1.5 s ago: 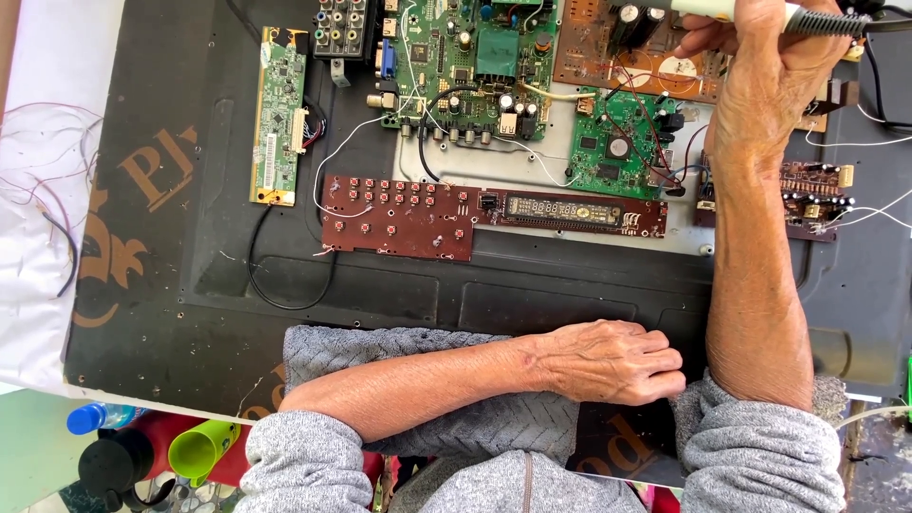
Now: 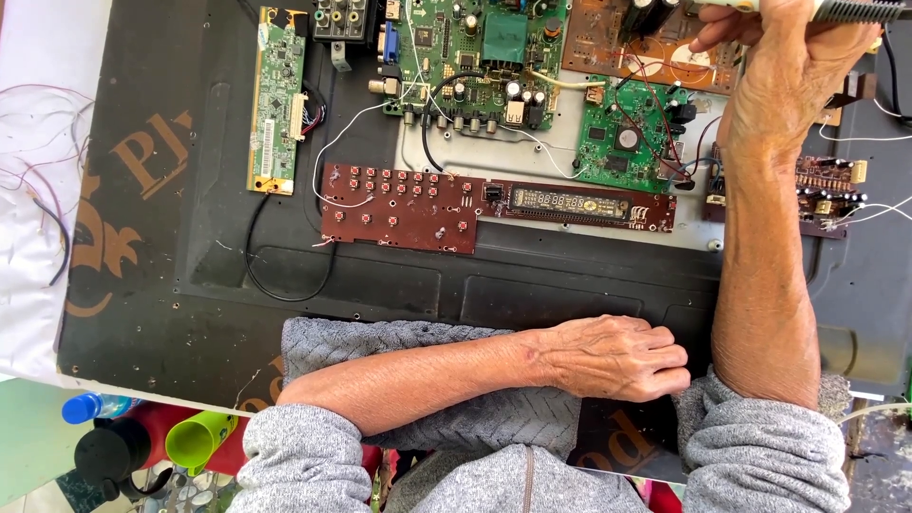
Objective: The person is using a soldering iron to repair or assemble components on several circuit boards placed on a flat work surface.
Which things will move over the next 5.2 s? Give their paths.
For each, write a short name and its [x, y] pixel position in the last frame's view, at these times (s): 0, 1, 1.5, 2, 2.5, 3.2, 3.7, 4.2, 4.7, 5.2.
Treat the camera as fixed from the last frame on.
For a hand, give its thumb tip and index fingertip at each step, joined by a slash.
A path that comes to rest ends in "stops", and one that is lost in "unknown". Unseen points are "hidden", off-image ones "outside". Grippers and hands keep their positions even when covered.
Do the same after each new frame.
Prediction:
white and grey soldering iron: [730, 3] [750, 9] hidden hidden hidden outside outside outside outside [718, 2]

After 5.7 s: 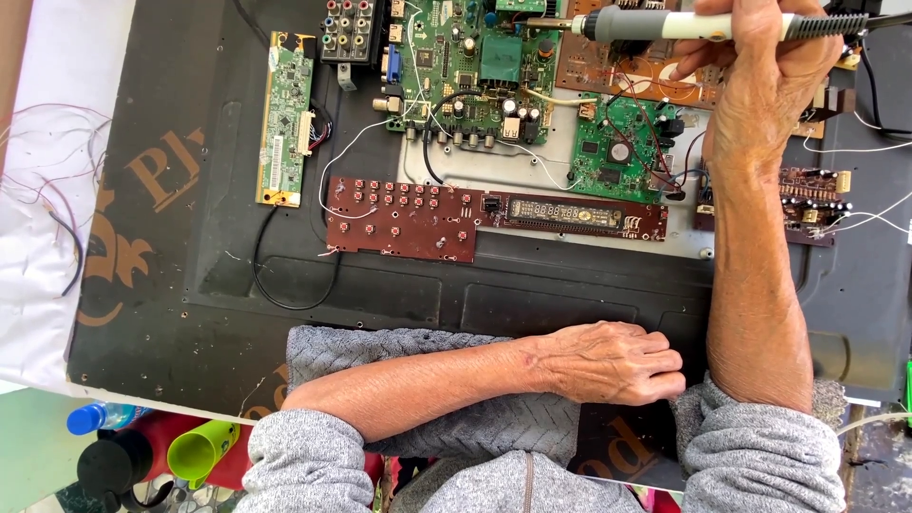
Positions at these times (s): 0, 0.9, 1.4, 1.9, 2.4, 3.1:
right hand: outside/[721, 16] [751, 3]/[716, 13] [751, 3]/outside outside outside/[730, 5] [742, 7]/[710, 34]

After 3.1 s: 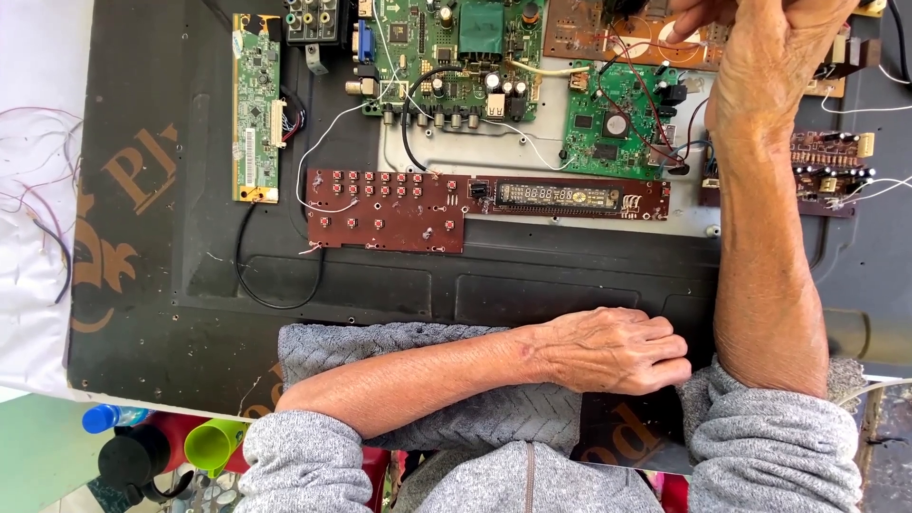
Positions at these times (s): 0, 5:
left hand: [674, 347]/[656, 363] [687, 371]/[664, 361]

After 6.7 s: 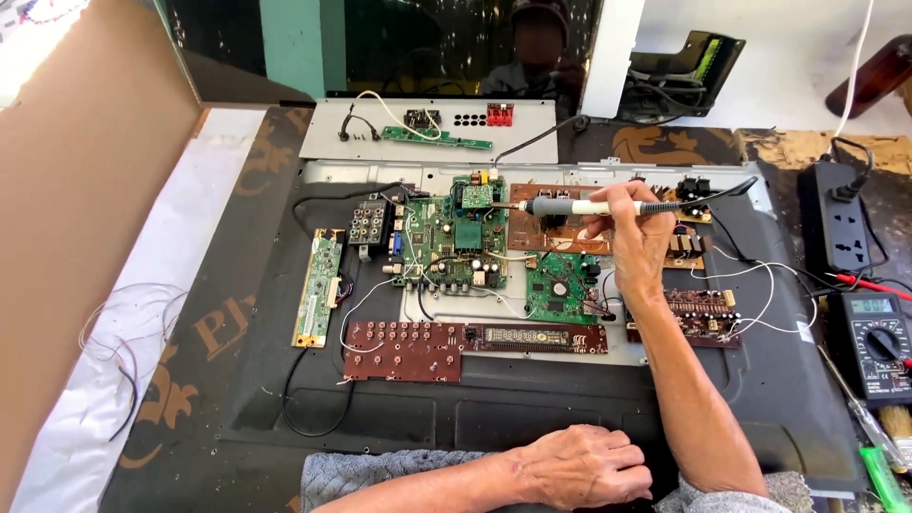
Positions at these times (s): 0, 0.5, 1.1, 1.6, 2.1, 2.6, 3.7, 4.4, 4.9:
right hand: [611, 189]/[593, 200] [614, 189]/[597, 201] [612, 189]/[597, 200] [612, 189]/[596, 202] [614, 189]/[598, 201] [610, 193]/[595, 204] [597, 194]/[584, 201] [599, 200]/[579, 206] [591, 195]/[579, 207]

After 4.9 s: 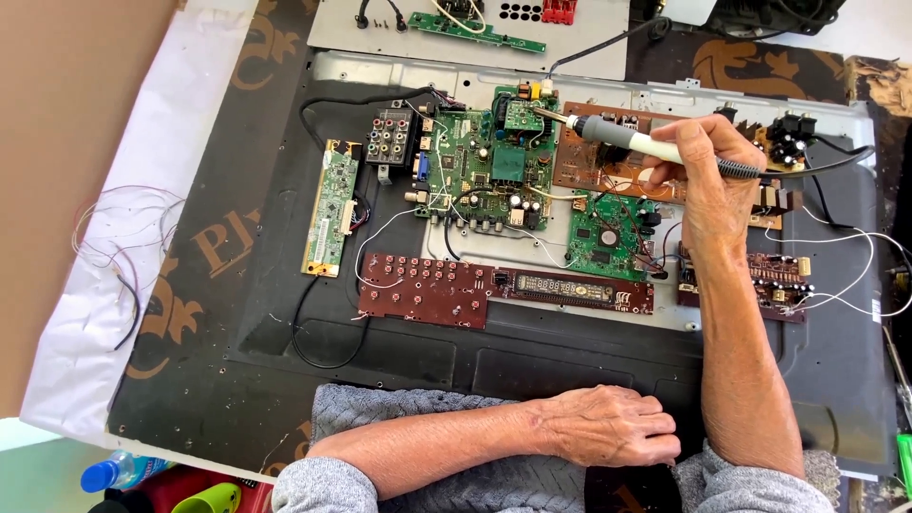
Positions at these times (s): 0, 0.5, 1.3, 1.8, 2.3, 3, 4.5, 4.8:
white and grey soldering iron: [653, 147] [659, 147] [657, 146] [658, 147] [651, 149] [644, 151] [651, 156] [641, 162]
left hand: [674, 447]/[652, 442] [676, 456]/[651, 442] [677, 460]/[648, 442] [675, 452]/[647, 442] [674, 449]/[647, 443] [673, 447]/[649, 444] [663, 427]/[648, 445] [673, 455]/[649, 448]
right hand: [680, 122]/[657, 137] [702, 125]/[661, 135] [687, 120]/[662, 137] [689, 122]/[662, 137] [681, 123]/[656, 141] [673, 127]/[649, 142] [689, 123]/[660, 151] [669, 132]/[643, 150]

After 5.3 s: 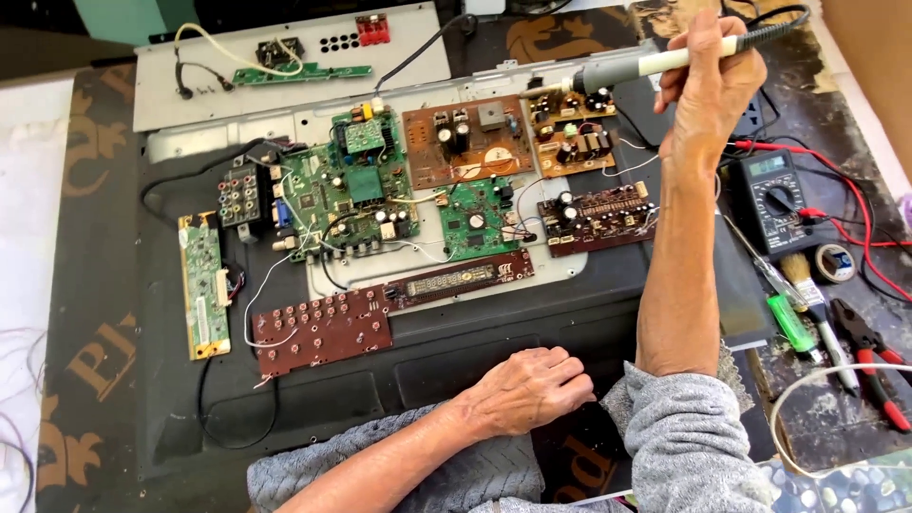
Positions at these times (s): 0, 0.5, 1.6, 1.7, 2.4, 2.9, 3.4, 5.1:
white and grey soldering iron: [663, 61] [683, 65] [675, 66] [671, 67] [658, 69] [659, 70] [661, 67] [741, 28]
right hand: [704, 15]/[682, 52] [731, 16]/[708, 52] [719, 23]/[696, 47] [714, 21]/[693, 49] [694, 31]/[681, 47] [694, 30]/[680, 55] [698, 24]/[696, 69] [800, 2]/[757, 29]

